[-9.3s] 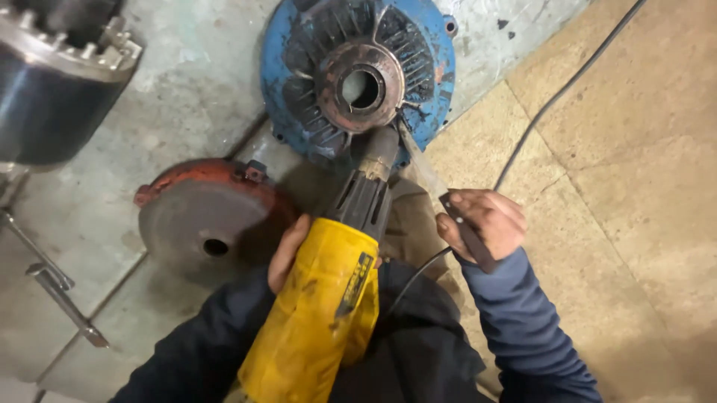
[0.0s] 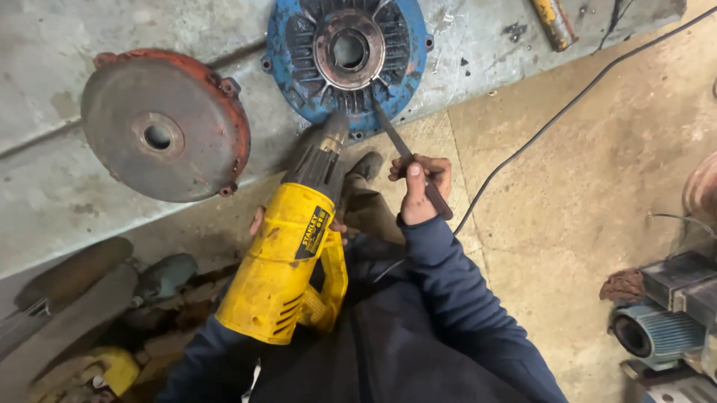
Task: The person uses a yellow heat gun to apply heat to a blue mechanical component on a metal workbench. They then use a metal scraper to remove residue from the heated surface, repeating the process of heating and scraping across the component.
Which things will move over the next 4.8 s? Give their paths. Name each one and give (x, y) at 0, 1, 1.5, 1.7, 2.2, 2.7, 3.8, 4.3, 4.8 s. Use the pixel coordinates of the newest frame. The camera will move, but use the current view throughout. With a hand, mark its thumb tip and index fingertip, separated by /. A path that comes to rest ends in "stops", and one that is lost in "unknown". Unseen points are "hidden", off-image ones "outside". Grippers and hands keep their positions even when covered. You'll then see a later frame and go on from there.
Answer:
brown-handled scraper knife: (410, 162) (439, 211) (383, 176) (382, 169) (380, 171) (358, 114) (359, 148) (325, 125) (321, 117)
right hand: (418, 167)/(420, 165) (438, 205)/(430, 188) (377, 184)/(379, 174) (376, 177)/(379, 172) (370, 169)/(386, 166) (343, 141)/(354, 121) (359, 141)/(343, 139) (329, 128)/(334, 115) (320, 122)/(332, 108)

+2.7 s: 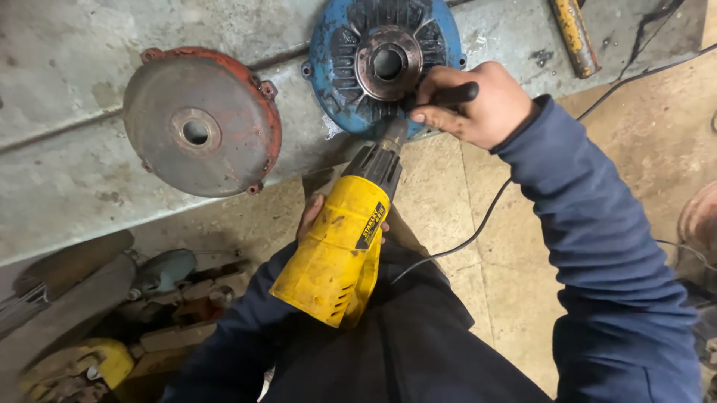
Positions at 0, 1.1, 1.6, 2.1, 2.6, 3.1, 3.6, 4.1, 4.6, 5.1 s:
brown-handled scraper knife: (431, 100) (427, 134) (394, 109) (388, 102) (403, 90) (410, 83) (409, 85) (401, 76) (395, 60) (396, 70)
right hand: (415, 124)/(424, 107) (427, 126)/(411, 124) (397, 113)/(405, 100) (386, 107)/(400, 94) (394, 104)/(408, 100) (395, 92)/(407, 87) (395, 94)/(402, 79) (388, 83)/(405, 65) (383, 67)/(399, 53) (385, 80)/(400, 65)

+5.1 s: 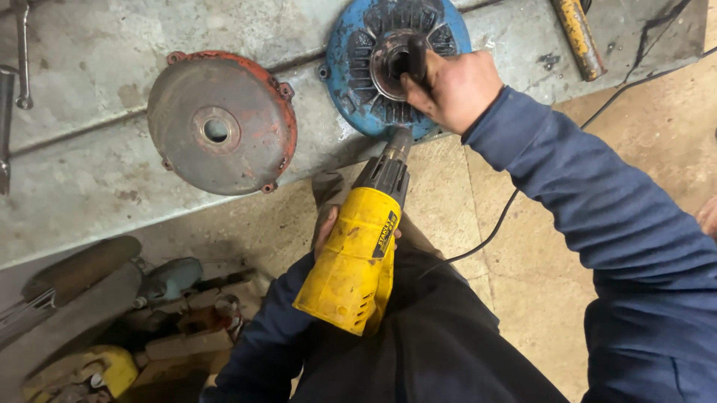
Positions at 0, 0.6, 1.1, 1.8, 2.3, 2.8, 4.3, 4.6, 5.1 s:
brown-handled scraper knife: (417, 74) (475, 111) (486, 131) (512, 114) (499, 108) (512, 99) (527, 108) (509, 122) (502, 134)
right hand: (406, 83)/(421, 69) (459, 107)/(466, 107) (472, 121)/(478, 122) (511, 110)/(506, 113) (500, 103)/(496, 107) (506, 92)/(498, 103) (517, 99)/(516, 105) (499, 117)/(502, 116) (496, 128)/(500, 129)

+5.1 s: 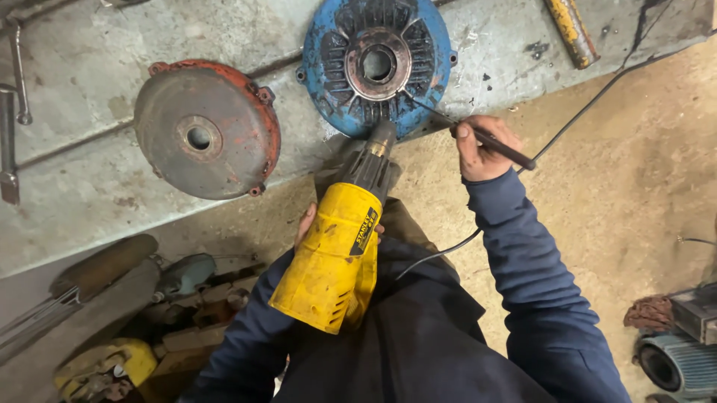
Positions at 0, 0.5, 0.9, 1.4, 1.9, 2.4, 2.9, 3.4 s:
brown-handled scraper knife: (468, 130) (469, 134) (491, 126) (520, 164) (426, 188) (408, 194) (407, 178) (405, 184)
right hand: (462, 125)/(467, 125) (467, 129)/(471, 130) (503, 112)/(496, 122) (515, 164)/(514, 156) (421, 199)/(434, 186) (403, 201)/(410, 187) (401, 185)/(408, 177) (400, 190)/(407, 182)

